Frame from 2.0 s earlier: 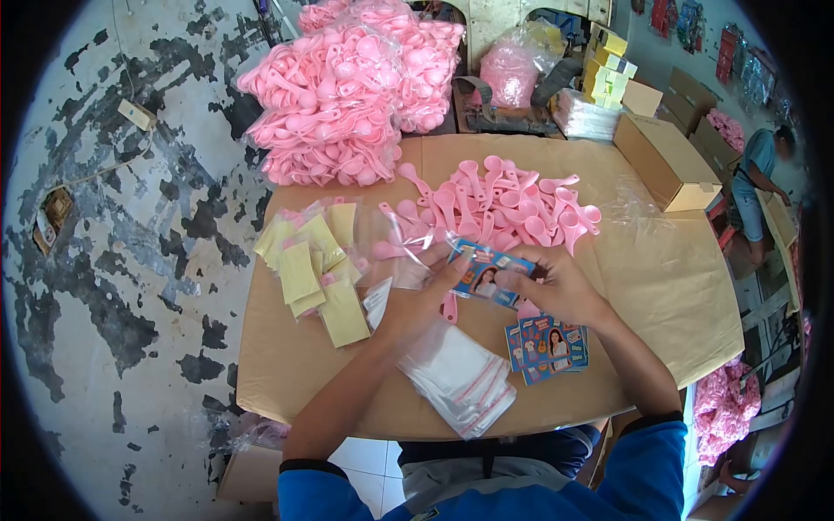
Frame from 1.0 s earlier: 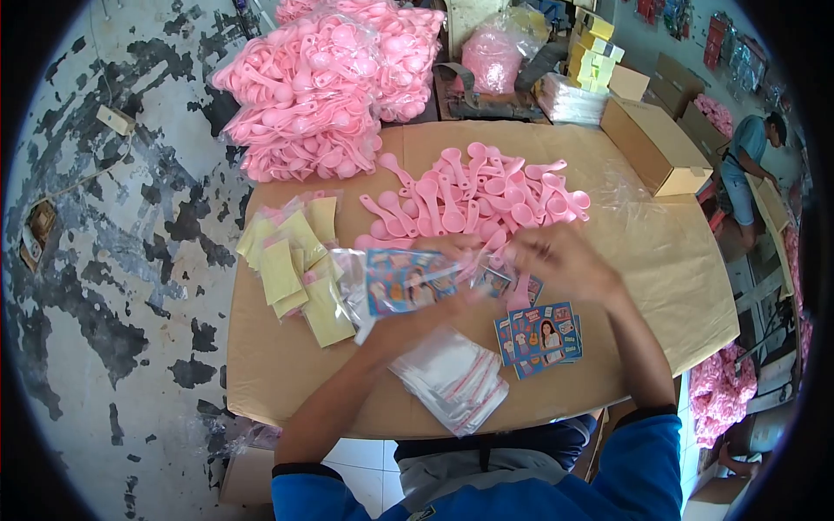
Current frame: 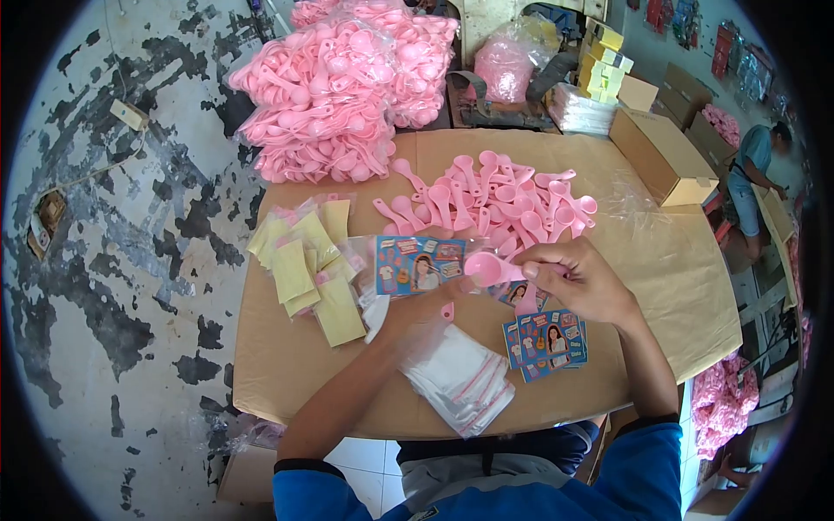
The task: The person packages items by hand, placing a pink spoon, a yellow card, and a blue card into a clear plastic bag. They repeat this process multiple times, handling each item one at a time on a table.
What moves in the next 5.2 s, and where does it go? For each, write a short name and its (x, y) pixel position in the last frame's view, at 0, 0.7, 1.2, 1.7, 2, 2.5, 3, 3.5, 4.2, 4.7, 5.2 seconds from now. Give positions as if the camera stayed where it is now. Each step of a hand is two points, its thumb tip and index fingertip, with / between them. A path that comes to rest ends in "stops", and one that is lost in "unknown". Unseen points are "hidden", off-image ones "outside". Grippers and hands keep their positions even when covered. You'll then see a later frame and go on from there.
blue printed card with yellow back: (420, 266) (522, 252) (468, 289) (464, 297) (470, 316) (472, 315) (476, 315) (457, 311) (459, 321) (453, 292) (449, 289)
clear plastic bag: (424, 266) (522, 248) (462, 270) (460, 275) (466, 291) (468, 292) (471, 296) (457, 292) (463, 300) (452, 279) (449, 281)
pink plastic spoon: (502, 270) (523, 250) (496, 258) (470, 265) (455, 269) (457, 270) (465, 279) (451, 272) (455, 279) (446, 253) (441, 248)
left hand: (471, 279)/(458, 236) (486, 288)/(444, 210) (487, 288)/(500, 275) (485, 286)/(500, 269) (490, 294)/(503, 273) (494, 288)/(507, 274) (496, 289)/(510, 274) (434, 252)/(440, 220) (442, 260)/(442, 220) (426, 230)/(447, 226) (419, 232)/(443, 222)
right hand: (523, 275)/(512, 259) (559, 212)/(563, 211) (484, 264)/(477, 242) (483, 271)/(474, 259) (486, 294)/(478, 276) (486, 272)/(468, 255) (485, 264)/(471, 255) (465, 237)/(460, 213) (500, 195)/(503, 190) (615, 130)/(608, 119) (453, 258)/(442, 245)

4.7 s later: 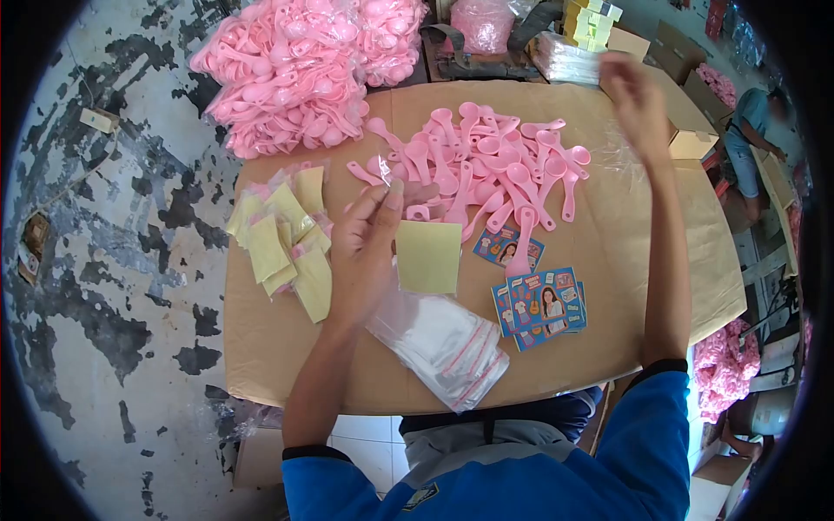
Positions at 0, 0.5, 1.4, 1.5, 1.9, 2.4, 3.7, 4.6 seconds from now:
blue printed card with yellow back: (429, 257) (424, 254) (432, 272) (434, 274) (427, 258) (301, 271) (303, 279) (303, 279)
clear plastic bag: (427, 242) (422, 246) (429, 268) (430, 269) (422, 256) (300, 267) (302, 277) (302, 277)
pink plastic spoon: (418, 214) (413, 209) hidden hidden hidden (318, 235) hidden hidden
clear plastic bag: hidden hidden hidden hidden hidden hidden (395, 227) (404, 249)
left hand: (392, 190)/(418, 183) (385, 193)/(414, 180) (395, 227)/(419, 223) (393, 228)/(413, 229) (416, 254)/(386, 236) (297, 222)/(291, 198) (383, 202)/(399, 192) (425, 221)/(433, 209)
right hand: (605, 73)/(598, 62) (426, 219)/(413, 205) (485, 225)/(450, 228) (485, 226)/(449, 229) (461, 196)/(447, 172) (427, 311)/(450, 287) (514, 265)/(523, 226) (512, 260)/(518, 231)

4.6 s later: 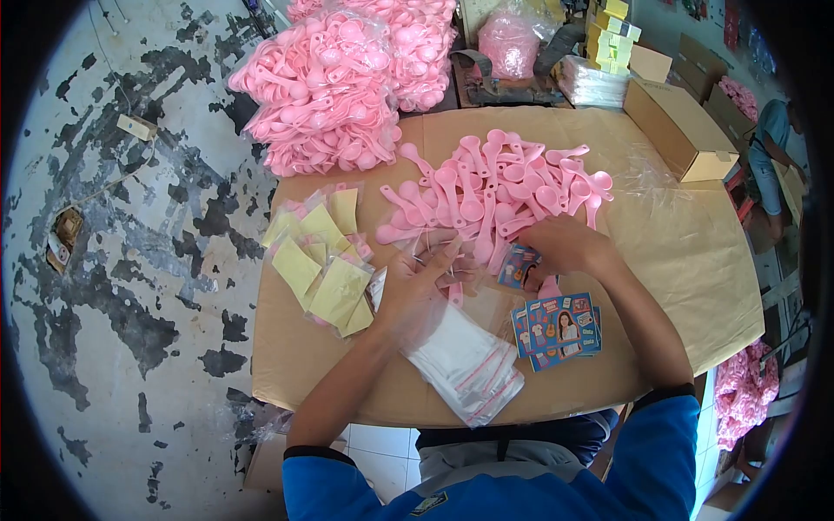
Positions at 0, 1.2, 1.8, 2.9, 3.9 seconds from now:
blue printed card with yellow back: (521, 267) (462, 271) (428, 239) (372, 255) (378, 252)
clear plastic bag: (430, 271) (411, 269) (411, 236) (393, 251) (404, 248)
left hand: (450, 246)/(458, 235) (442, 244)/(436, 225) (429, 235)/(433, 227) (427, 250)/(407, 211) (391, 246)/(398, 208)
right hand: (532, 284)/(539, 257) (475, 248)/(484, 245) (461, 247)/(454, 242) (558, 215)/(571, 204) (501, 209)/(486, 218)

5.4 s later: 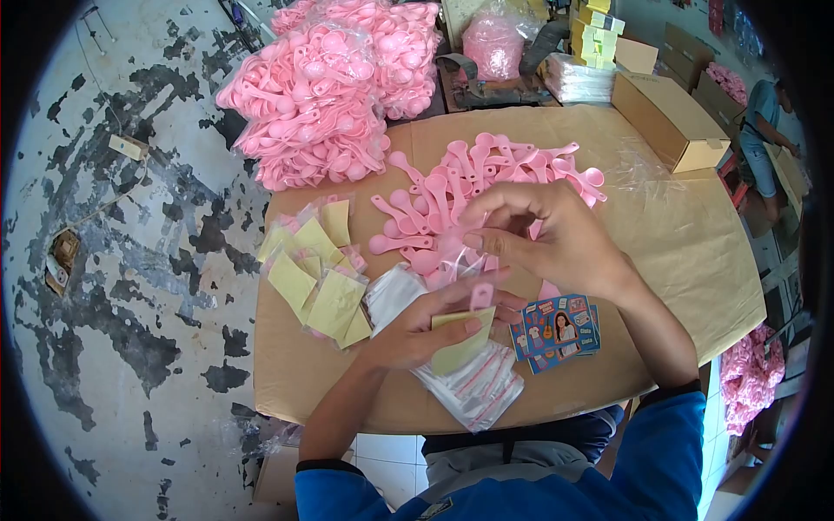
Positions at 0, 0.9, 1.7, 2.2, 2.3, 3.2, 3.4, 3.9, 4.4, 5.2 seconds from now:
blue printed card with yellow back: (461, 339) (432, 364) (431, 358) (423, 364) (424, 363) (425, 354) (426, 355) (437, 357) (436, 350) (438, 329)
clear plastic bag: (463, 306) (442, 339) (441, 336) (434, 342) (436, 341) (434, 332) (435, 332) (448, 335) (445, 329) (438, 304)
pink plastic spoon: (480, 301) (458, 328) (456, 328) (451, 333) (450, 330) (451, 325) (454, 321) (468, 320) (466, 313) (454, 284)
left hand: (479, 310)/(504, 275) (439, 279)/(446, 250) (439, 276)/(452, 258) (440, 287)/(444, 249) (437, 283)/(441, 247) (432, 264)/(443, 260) (435, 276)/(444, 260) (450, 288)/(460, 259) (447, 273)/(455, 249) (412, 244)/(423, 218)
right hand: (476, 236)/(470, 211) (469, 266)/(465, 248) (461, 267)/(465, 248) (461, 277)/(469, 258) (464, 272)/(470, 252) (460, 262)/(455, 244) (457, 263)/(455, 246) (468, 257)/(476, 248) (464, 259)/(465, 245) (640, 138)/(629, 143)

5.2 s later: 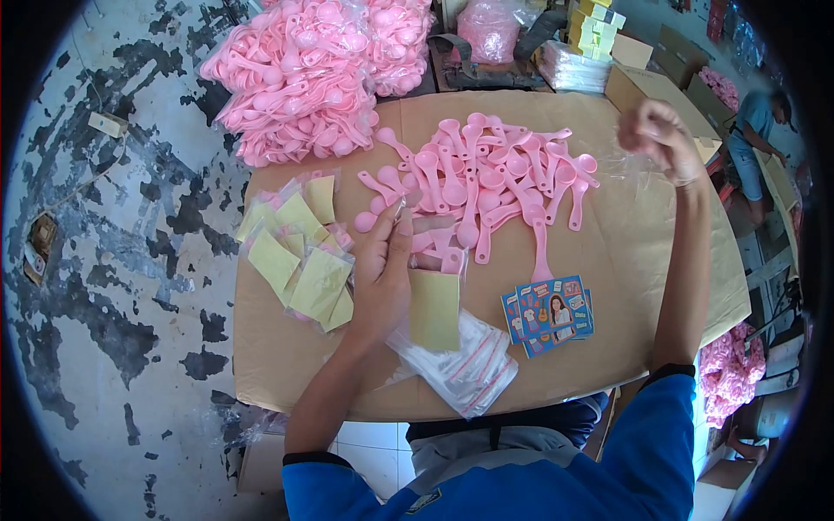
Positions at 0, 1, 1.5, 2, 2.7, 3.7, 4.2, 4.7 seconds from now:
blue printed card with yellow back: (434, 310) (436, 315) (434, 313) (440, 309) (451, 307) (471, 303) (315, 245) (306, 231)
clear plastic bag: (434, 284) (439, 288) (439, 288) (445, 279) (451, 290) (471, 291) (314, 234) (306, 227)
pink plastic spoon: (451, 263) (461, 273) (458, 274) (461, 269) (467, 255) (358, 211) (305, 191) hidden
left hand: (408, 219)/(419, 193) (420, 228)/(429, 199) (420, 228)/(431, 198) (417, 229)/(414, 186) (436, 236)/(462, 224) (450, 283)/(447, 275) (283, 197)/(282, 190) (318, 236)/(312, 206)
right hand: (644, 126)/(633, 130) (649, 151)/(656, 136) (594, 235)/(589, 240) (483, 274)/(467, 246) (471, 256)/(456, 233) (522, 240)/(497, 237) (477, 269)/(463, 242) (426, 347)/(426, 325)

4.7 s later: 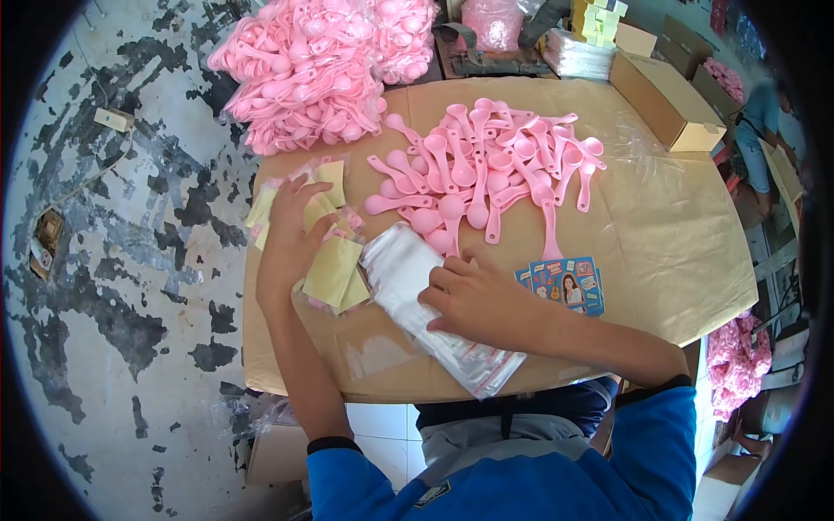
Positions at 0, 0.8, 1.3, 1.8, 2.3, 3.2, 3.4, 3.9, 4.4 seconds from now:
blue printed card with yellow back: (567, 288) (567, 288) (561, 274) (514, 233) (490, 232) (487, 243) (489, 245) (483, 238) (461, 230)
clear plastic bag: hidden (444, 235) (440, 236) (424, 239) (427, 245) (420, 246) (425, 245) (431, 241) (453, 242)
left hand: (329, 216)/(323, 187) (472, 224)/(491, 213) (449, 211)/(460, 194) (455, 224)/(456, 208) (470, 231)/(466, 211) (452, 216)/(462, 211) (462, 221)/(470, 214) (458, 218)/(473, 220) (482, 229)/(475, 191)
right hand: (437, 325)/(437, 304) (504, 255)/(504, 236) (545, 264)/(547, 243) (520, 202)/(512, 199) (503, 225)/(493, 207) (497, 244)/(489, 227) (497, 248)/(483, 228) (498, 239)/(492, 232) (486, 246)/(471, 233)

